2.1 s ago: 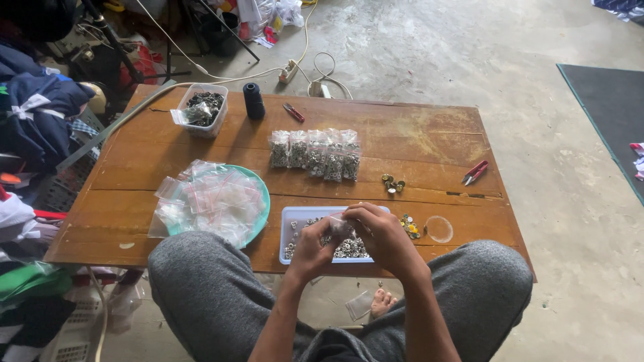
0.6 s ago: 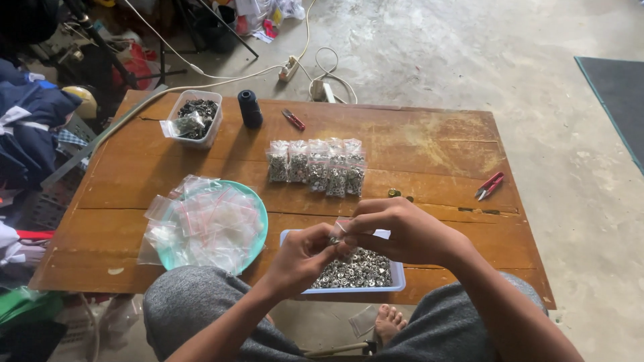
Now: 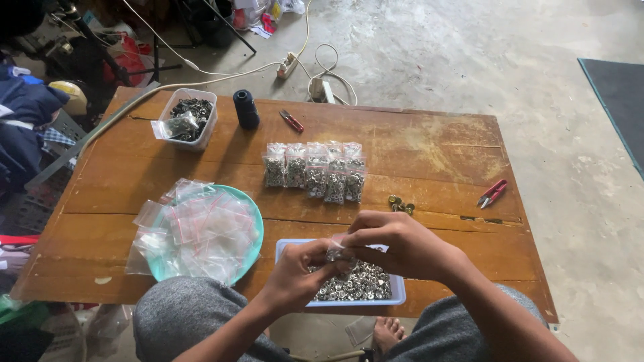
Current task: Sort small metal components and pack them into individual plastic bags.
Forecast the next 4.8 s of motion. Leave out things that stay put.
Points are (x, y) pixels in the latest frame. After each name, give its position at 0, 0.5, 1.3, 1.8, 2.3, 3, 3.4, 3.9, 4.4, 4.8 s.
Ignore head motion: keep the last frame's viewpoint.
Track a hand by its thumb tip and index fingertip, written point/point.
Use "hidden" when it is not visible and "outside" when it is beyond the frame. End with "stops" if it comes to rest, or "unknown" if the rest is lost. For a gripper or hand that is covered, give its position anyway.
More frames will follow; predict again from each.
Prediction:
small clear zip bag of metal snaps: (339, 253) (333, 253) (319, 246) (310, 247) (332, 266) (332, 272) (333, 275) stops
left hand: (349, 268)/(350, 257) (350, 270)/(350, 257) (341, 253)/(331, 250) (330, 246)/(323, 244) (343, 269)/(338, 264) (347, 286)/(337, 276) (352, 289)/(334, 280) (353, 288)/(341, 279) (353, 285)/(347, 281) (354, 292)/(341, 281)
right hand: (350, 253)/(343, 248) (343, 258)/(340, 251) (346, 236)/(352, 235) (345, 292)/(316, 276) (352, 289)/(352, 290) (347, 285)/(348, 285) (345, 277)/(343, 276) (344, 275)/(343, 274) (349, 271)/(344, 273) (345, 275)/(348, 270)

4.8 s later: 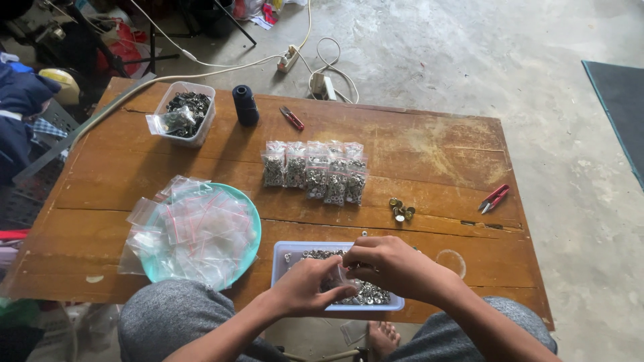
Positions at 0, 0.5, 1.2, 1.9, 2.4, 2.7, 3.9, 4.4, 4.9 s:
right hand: (347, 274)/(349, 269) (348, 275)/(346, 270) (349, 264)/(344, 263) (349, 268)/(348, 266) (350, 271)/(354, 267) (351, 271)/(345, 270) (344, 274)/(350, 270) (356, 279)/(356, 283) (351, 277)/(341, 274)

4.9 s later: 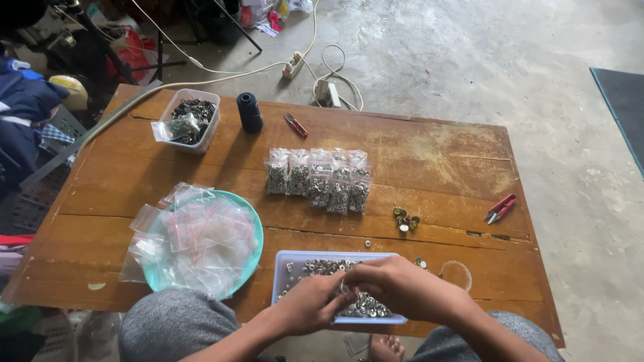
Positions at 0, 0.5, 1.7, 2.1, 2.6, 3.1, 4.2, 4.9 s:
small clear zip bag of metal snaps: (344, 289) (336, 283) (329, 238) (331, 245) (328, 251) (326, 250) (338, 249) (342, 254)
left hand: (354, 297)/(355, 287) (353, 289)/(350, 281) (344, 254)/(343, 229) (347, 259)/(342, 244) (348, 263)/(340, 252) (338, 256)/(322, 252) (342, 258)/(337, 247) (347, 263)/(338, 256)
right hand: (356, 290)/(347, 287) (362, 277)/(337, 268) (360, 298)/(351, 264) (353, 271)/(344, 258) (360, 251)/(348, 242) (368, 251)/(360, 244) (370, 254)/(363, 252) (362, 251)/(355, 245)

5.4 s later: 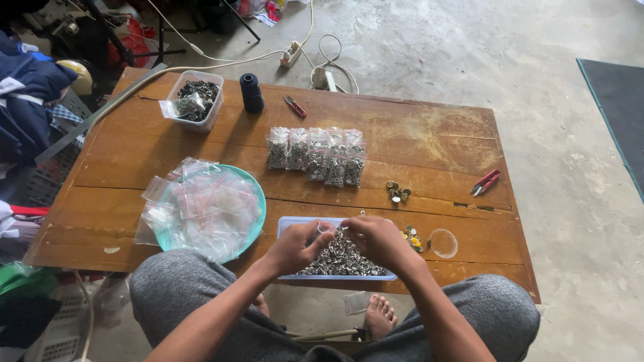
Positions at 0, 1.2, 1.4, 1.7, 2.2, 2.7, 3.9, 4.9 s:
left hand: (335, 236)/(331, 240) (333, 235)/(327, 234) (334, 235)/(322, 236) (333, 234)/(325, 235) (333, 245)/(320, 241) (331, 248)/(324, 244) (329, 243)/(327, 225) (330, 239)/(330, 227)
right hand: (348, 235)/(344, 229) (347, 273)/(339, 238) (341, 249)/(327, 234) (345, 244)/(336, 237) (351, 234)/(347, 233) (340, 234)/(332, 231) (335, 230)/(332, 215) (332, 229)/(329, 216)

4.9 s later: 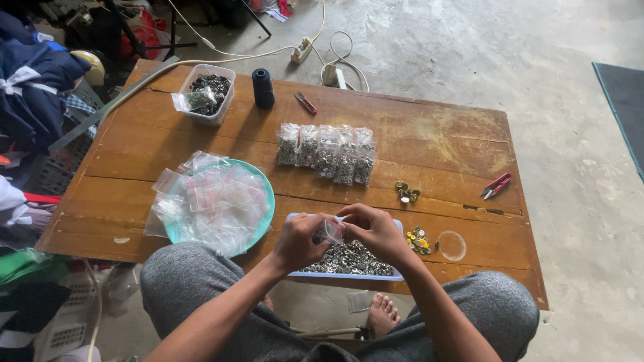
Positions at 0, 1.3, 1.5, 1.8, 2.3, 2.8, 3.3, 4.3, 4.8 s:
small clear zip bag of metal snaps: (330, 232) (333, 241) (335, 242) (339, 240) (341, 236) (345, 238) (342, 234) (343, 227) (337, 226)
small silver metal snap: hidden (339, 226) (339, 225) (343, 223) (350, 221) (349, 223) (349, 216) stops
left hand: (337, 237)/(338, 225) (330, 244)/(336, 232) (333, 242)/(338, 234) (332, 236)/(340, 230) (341, 237)/(351, 221) (342, 230)/(351, 222) (340, 233)/(347, 217) (344, 223)/(345, 211) (351, 240)/(327, 225)
right hand: (340, 227)/(337, 213) (342, 234)/(335, 218) (344, 236)/(337, 219) (346, 229)/(340, 216) (351, 224)/(345, 210) (350, 227)/(350, 218) (351, 221)/(348, 213) (350, 215)/(345, 210) (353, 216)/(350, 208)

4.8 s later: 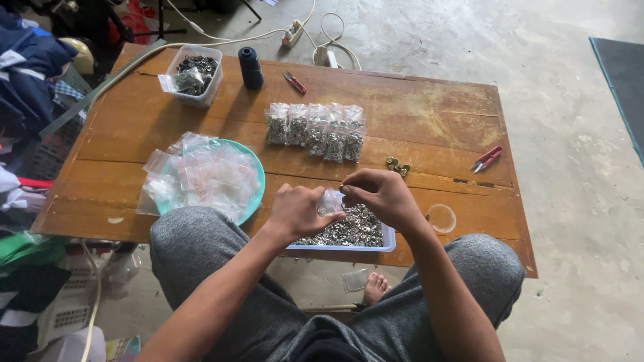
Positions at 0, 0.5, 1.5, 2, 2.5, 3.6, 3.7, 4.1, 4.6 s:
small clear zip bag of metal snaps: (330, 203) (331, 202) (337, 202) (331, 193) (345, 199) (335, 195) (334, 195) (334, 191) (324, 202)
left hand: (343, 217)/(320, 203) (350, 212)/(322, 200) (340, 212)/(328, 197) (342, 201)/(338, 193) (353, 221)/(352, 193) (357, 212)/(349, 201) (357, 211)/(347, 208) (354, 207)/(338, 211) (334, 211)/(327, 204)
right hand: (344, 191)/(341, 184) (340, 192)/(335, 184) (338, 188)/(344, 186) (332, 202)/(338, 201) (362, 187)/(354, 189) (351, 189)/(344, 186) (350, 191)/(340, 187) (357, 186)/(348, 164) (342, 222)/(342, 209)

